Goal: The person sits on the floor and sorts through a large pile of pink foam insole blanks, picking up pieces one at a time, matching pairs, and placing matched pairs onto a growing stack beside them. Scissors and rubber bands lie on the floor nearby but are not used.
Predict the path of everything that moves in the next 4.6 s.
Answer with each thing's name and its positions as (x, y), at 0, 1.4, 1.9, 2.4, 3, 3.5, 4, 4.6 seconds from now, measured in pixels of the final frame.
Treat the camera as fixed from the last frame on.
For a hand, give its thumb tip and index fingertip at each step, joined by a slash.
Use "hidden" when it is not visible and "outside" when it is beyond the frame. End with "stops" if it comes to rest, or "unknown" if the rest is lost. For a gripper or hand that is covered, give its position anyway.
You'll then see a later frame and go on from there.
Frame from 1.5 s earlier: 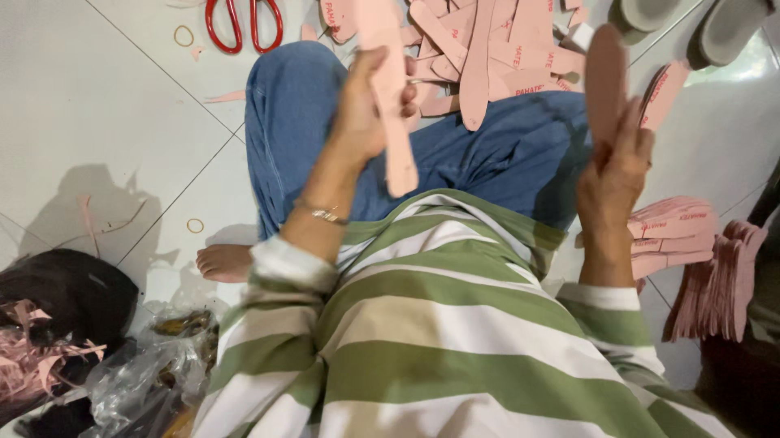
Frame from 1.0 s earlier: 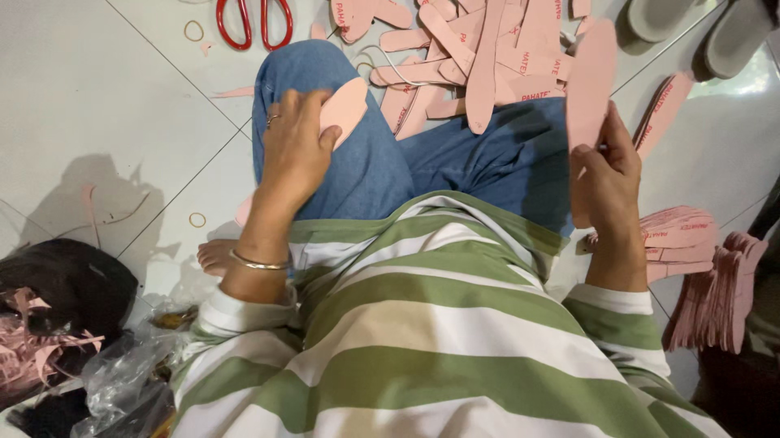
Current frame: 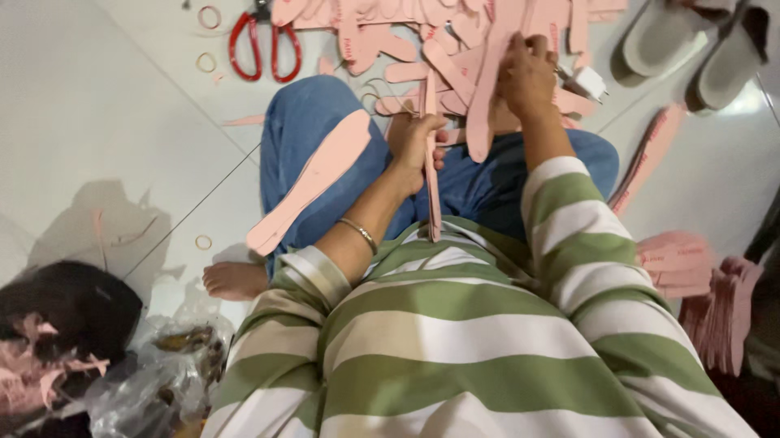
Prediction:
bunch of pink insoles: (433, 152) (455, 151) (450, 144) (452, 143) (452, 136) (450, 135) (448, 133) (458, 132)
stack of printed pink insoles: hidden (496, 145) (490, 133) (490, 130) (511, 123) (510, 128) (502, 120) (512, 127)
left hand: (440, 118)/(441, 123) (459, 134)/(479, 132) (453, 131)/(476, 120) (447, 124)/(473, 120) (467, 128)/(472, 118) (459, 130)/(464, 118) (466, 136)/(471, 120) (453, 119)/(472, 109)
right hand: (507, 65)/(514, 33) (507, 139)/(525, 95) (488, 172)/(494, 126) (483, 175)/(499, 123) (480, 166)/(495, 142) (500, 152)/(498, 140) (495, 155)/(494, 137) (510, 147)/(507, 126)

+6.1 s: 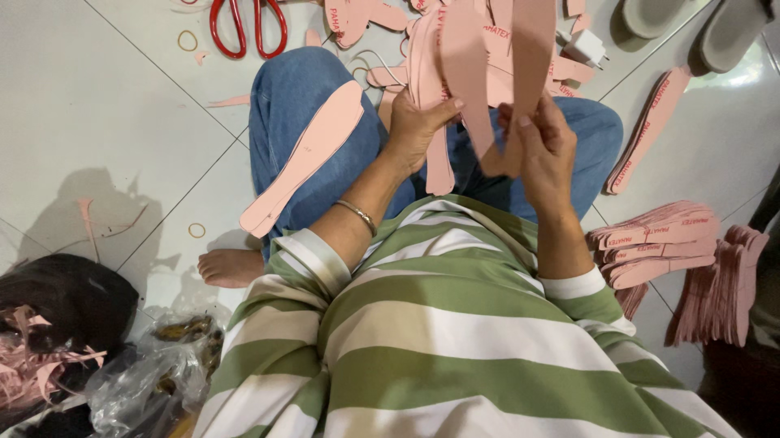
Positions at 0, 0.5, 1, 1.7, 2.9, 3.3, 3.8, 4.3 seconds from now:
bunch of pink insoles: (433, 100) (431, 99) (439, 102) (454, 96) (455, 97) (458, 92) (452, 100) (462, 103)
stack of printed pink insoles: (528, 75) (468, 82) (483, 88) (520, 100) (545, 95) (528, 95) (520, 98) (529, 100)
left hand: (461, 102)/(458, 84) (458, 103)/(458, 85) (463, 106)/(462, 85) (453, 94)/(472, 80) (455, 88)/(478, 73) (455, 90)/(469, 79) (465, 110)/(469, 92) (466, 110)/(468, 88)
right hand: (516, 120)/(521, 85) (469, 141)/(486, 93) (472, 145)/(507, 89) (511, 129)/(505, 106) (534, 116)/(537, 98) (517, 123)/(522, 98) (520, 123)/(516, 100) (527, 130)/(522, 112)

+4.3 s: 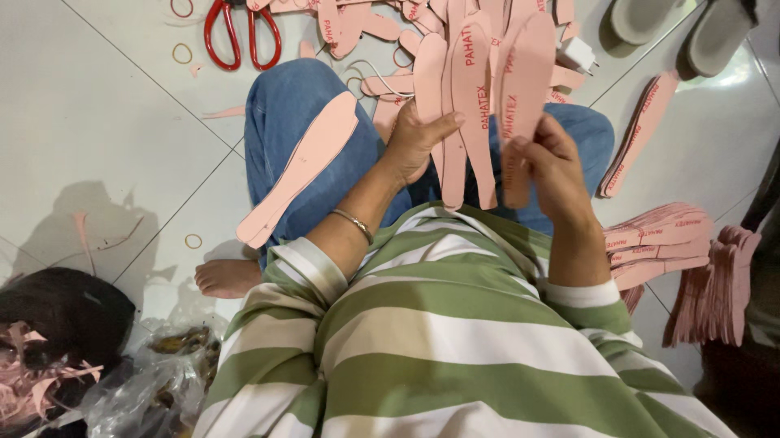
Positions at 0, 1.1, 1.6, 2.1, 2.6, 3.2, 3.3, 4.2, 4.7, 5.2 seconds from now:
bunch of pink insoles: (456, 112) (449, 112) (433, 132) (446, 128) (446, 125) (431, 129) (434, 131) (448, 140) (453, 91) (440, 94)
stack of printed pink insoles: (522, 107) (565, 153) stops
pink foam insole: hidden hidden hidden hidden hidden (458, 48) (442, 24) (438, 4) (395, 35) (428, 29)
left hand: (460, 118)/(461, 97) (455, 115)/(460, 102) (448, 133)/(447, 122) (453, 128)/(458, 122) (453, 125)/(458, 113) (444, 109)/(438, 105) (444, 111)/(437, 105) (462, 139)/(453, 120) (460, 121)/(447, 88) (453, 118)/(442, 88)
right hand: (520, 137)/(515, 120) (481, 154)/(495, 139) (455, 172)/(458, 147) unknown

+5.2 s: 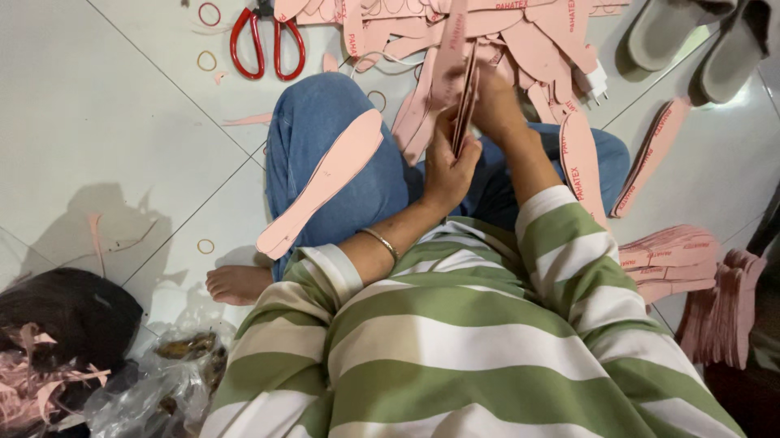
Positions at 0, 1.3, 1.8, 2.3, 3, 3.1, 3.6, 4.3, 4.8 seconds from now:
bunch of pink insoles: (463, 116) (444, 123) (440, 134) (438, 130) (443, 118) (444, 117) (446, 117) (427, 115) (429, 117)
pink foam insole: (451, 51) (610, 160) hidden hidden hidden hidden hidden hidden hidden
long pink foam insole: hidden hidden hidden hidden (504, 78) (493, 86) (494, 97) hidden hidden
left hand: (475, 140)/(465, 111) (465, 112)/(465, 121) (463, 133)/(458, 132) (455, 129)/(452, 117) (474, 118)/(470, 110) (477, 122)/(471, 112) (479, 129)/(475, 118) (444, 116)/(439, 104) (445, 121)/(442, 102)
right hand: (465, 93)/(461, 69) (684, 86)/(666, 55) (488, 70)/(497, 50) (553, 24)/(553, 7) (488, 170)/(494, 144) (475, 180)/(480, 157) (473, 183)/(477, 165) (461, 101)/(476, 54) (473, 69)/(467, 31)

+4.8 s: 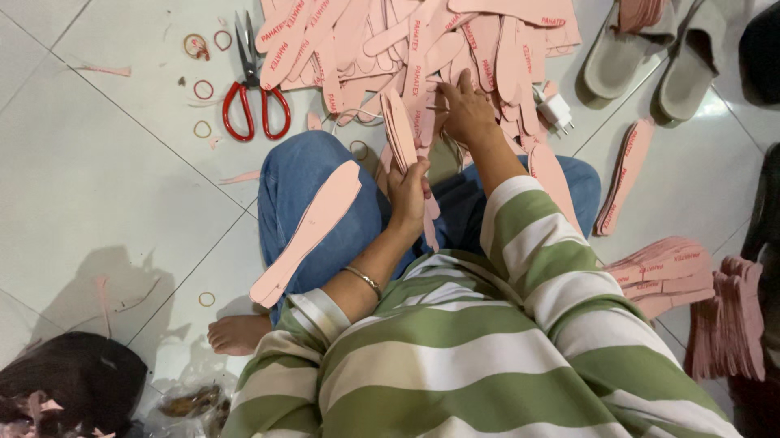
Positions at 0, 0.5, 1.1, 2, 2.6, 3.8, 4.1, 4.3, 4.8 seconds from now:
bunch of pink insoles: (408, 161) (407, 157) (414, 153) (420, 175) (429, 176) (434, 167) stops
narrow pink foam insole: hidden hidden (518, 99) (454, 183) (463, 184) (488, 171) (487, 169) (490, 169) (496, 170)
left hand: (424, 163)/(420, 146) (422, 162)/(417, 143) (451, 168)/(425, 140) (449, 166)/(464, 161) (465, 173)/(472, 174) (462, 170)/(458, 150) (453, 171)/(457, 166) (445, 169)/(444, 171) (466, 180)/(468, 163)
right hand: (447, 112)/(438, 80) (444, 111)/(454, 75) (544, 119)/(547, 99) (515, 275)/(529, 246) (464, 209)/(475, 169) (484, 198)/(485, 174) (481, 195)/(483, 174) (484, 195)/(485, 178) (495, 197)/(492, 174)

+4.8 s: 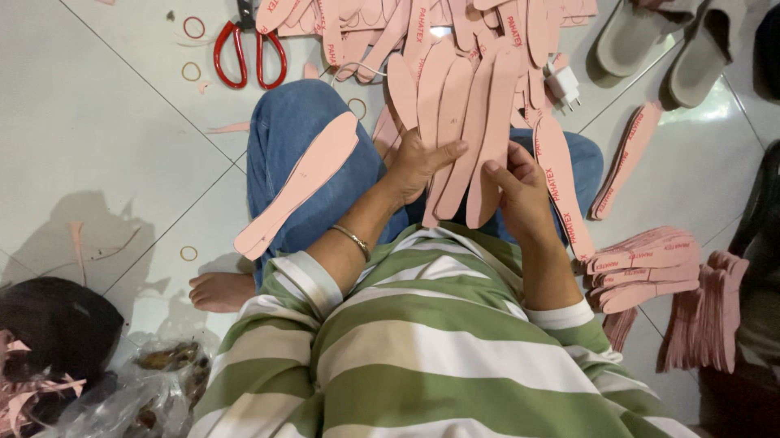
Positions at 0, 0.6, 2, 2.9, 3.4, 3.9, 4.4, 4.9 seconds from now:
bunch of pink insoles: (436, 127) (426, 122) (413, 125) (415, 123) (413, 127) (420, 130) (437, 130) (433, 130)
stack of printed pink insoles: (562, 185) (562, 185) (578, 179) stops
long pink foam insole: hidden (457, 112) (441, 119) (439, 124) (438, 130) (443, 131) (468, 130) (474, 125)
narrow pink foam insole: (494, 136) (508, 246) stops
printed pink foam insole: hidden hidden hidden (595, 178) (641, 219) (619, 188) hidden hidden
left hand: (462, 145)/(465, 128) (445, 136)/(444, 122) (434, 136)/(429, 115) (431, 136)/(427, 117) (429, 135)/(426, 120) (434, 140)/(428, 119) (454, 147)/(452, 129) (458, 149)/(457, 131)
right hand: (490, 164)/(489, 141) (513, 251)/(505, 228) (561, 221)/(584, 202) (586, 217)/(599, 204) (655, 240)/(630, 225) (603, 228)/(613, 214) (545, 193)/(562, 171) (477, 127)/(512, 80)

